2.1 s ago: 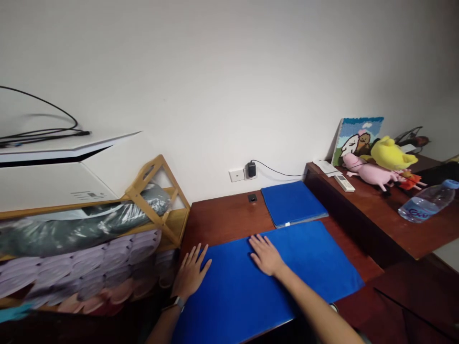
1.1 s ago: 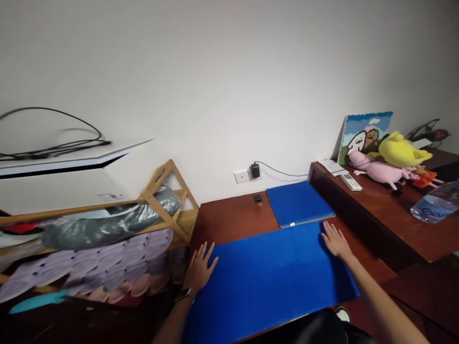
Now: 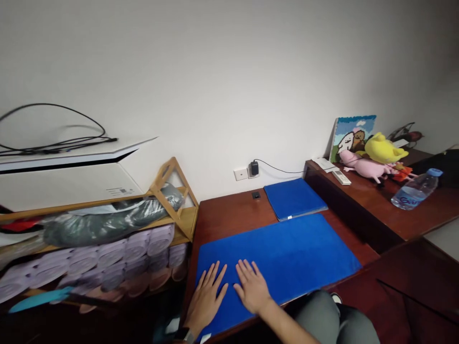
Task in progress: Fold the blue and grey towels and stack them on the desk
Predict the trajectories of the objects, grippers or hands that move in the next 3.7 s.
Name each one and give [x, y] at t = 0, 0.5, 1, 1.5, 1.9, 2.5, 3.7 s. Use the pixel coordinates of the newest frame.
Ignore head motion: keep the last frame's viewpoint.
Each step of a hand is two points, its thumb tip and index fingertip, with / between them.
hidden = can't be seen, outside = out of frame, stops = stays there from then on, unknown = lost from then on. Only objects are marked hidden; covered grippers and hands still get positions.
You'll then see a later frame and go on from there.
blue towel: [276, 266] [271, 263] [274, 259] [280, 256] [276, 258] [281, 258] [280, 255]
left hand: [223, 285]/[226, 265] [222, 283]/[225, 264] [219, 258]/[218, 245] [220, 259]/[220, 244] [219, 259]/[220, 245] [221, 257]/[221, 243] [222, 253]/[221, 243]
right hand: [236, 284]/[237, 264] [337, 248]/[337, 236] [297, 241]/[297, 228] [280, 237]/[279, 226] [315, 222]/[316, 213] [266, 238]/[264, 226] [321, 218]/[316, 212]

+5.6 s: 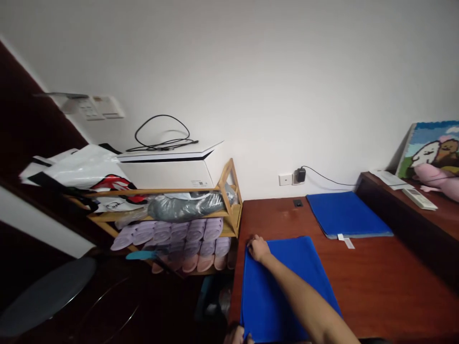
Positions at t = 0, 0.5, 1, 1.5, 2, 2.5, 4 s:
blue towel: [283, 291] [287, 289] [291, 285] [332, 259] [343, 301] [349, 308] [301, 280]

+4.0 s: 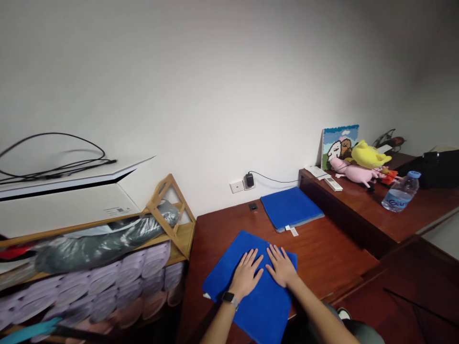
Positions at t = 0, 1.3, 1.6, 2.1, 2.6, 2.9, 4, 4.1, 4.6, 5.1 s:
blue towel: [255, 287] [256, 283] [257, 285] [257, 287] [256, 285] [258, 285] [253, 285] [251, 285] [253, 277] [250, 279]
left hand: [261, 269]/[263, 255] [271, 251]/[270, 240] [267, 250]/[264, 239] [230, 258]/[225, 249] [273, 252]/[270, 239] [256, 260]/[251, 248] [286, 269]/[282, 254] [278, 271]/[273, 257] [227, 279]/[221, 266] [286, 278]/[281, 261]
right hand: [267, 264]/[267, 248] [274, 247]/[275, 235] [275, 247]/[275, 235] [275, 246]/[275, 234] [276, 250]/[275, 238] [276, 249]/[276, 237] [281, 266]/[279, 251] [281, 264]/[280, 250] [277, 258]/[277, 245] [284, 279]/[282, 262]

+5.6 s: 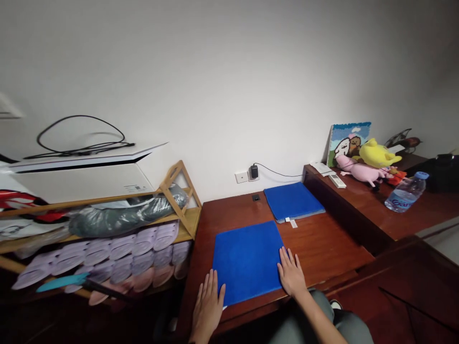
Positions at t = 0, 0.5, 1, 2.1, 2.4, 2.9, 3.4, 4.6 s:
left hand: [221, 287]/[214, 272] [271, 276]/[268, 257] [224, 279]/[216, 265] [225, 275]/[219, 258] [273, 231]/[270, 222] [229, 240]/[222, 232] [229, 240]/[221, 232] [231, 249]/[222, 241]
right hand: [278, 263]/[280, 249] [283, 272]/[284, 256] [283, 272]/[284, 256] [269, 231]/[271, 222] [270, 232]/[271, 222] [269, 231]/[272, 221] [269, 237]/[272, 227] [273, 246]/[275, 234]

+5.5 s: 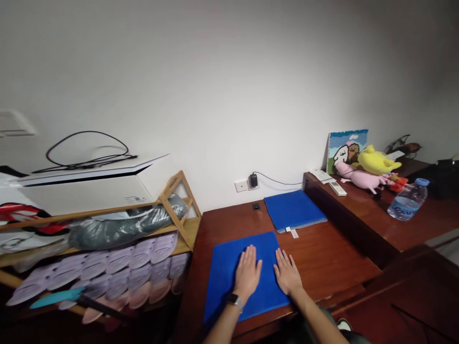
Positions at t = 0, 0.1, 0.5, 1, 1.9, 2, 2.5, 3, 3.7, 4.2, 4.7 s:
blue towel: [246, 274] [244, 276] [248, 275] [248, 275] [248, 272] [249, 273] [247, 273] [245, 276] [248, 275] [250, 286] [263, 312]
left hand: [259, 261]/[254, 248] [276, 263]/[270, 250] [229, 280]/[220, 268] [226, 283]/[216, 270] [226, 292]/[223, 276] [222, 294]/[218, 278] [223, 295]/[222, 278] [286, 305]/[281, 281] outside/[214, 326] outside [198, 323]/[210, 318]
right hand: [275, 265]/[276, 251] [276, 266]/[275, 252] [275, 265]/[276, 251] [278, 277]/[281, 261] [279, 276]/[281, 260] [280, 277]/[282, 261] [281, 288]/[283, 270] [282, 289]/[281, 271] [289, 307]/[284, 291] [306, 310]/[295, 302] [342, 298]/[324, 284]

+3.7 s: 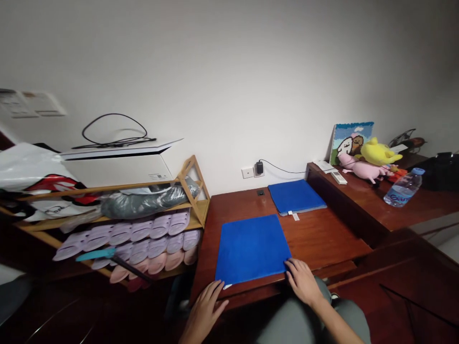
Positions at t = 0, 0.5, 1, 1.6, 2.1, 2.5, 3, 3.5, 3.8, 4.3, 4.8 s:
blue towel: [252, 247] [255, 254] [268, 265] [296, 248] [296, 167] [292, 193] [293, 195] [293, 194] [293, 201] [293, 217] [295, 216]
stack of folded blue and grey towels: [296, 196] [296, 196] [296, 196] [296, 196] [296, 196] [296, 196] [296, 196] [296, 196] [298, 211] [301, 237] [304, 237]
left hand: [223, 299]/[224, 284] [218, 295]/[225, 295] [217, 269]/[225, 268] [255, 218]/[256, 219] [270, 170]/[271, 169] [278, 207]/[281, 207] [283, 210]/[282, 211] [285, 212]/[288, 207] [284, 220]/[286, 217] [280, 235]/[280, 238] [278, 239]/[278, 246]
right hand: [288, 272]/[284, 260] [302, 273]/[293, 268] [333, 258]/[319, 249] [337, 209]/[333, 211] [325, 164]/[323, 162] [321, 202]/[318, 201] [322, 204]/[320, 202] [303, 206]/[302, 199] [303, 214]/[303, 207] [304, 233]/[303, 224] [304, 233]/[303, 224]

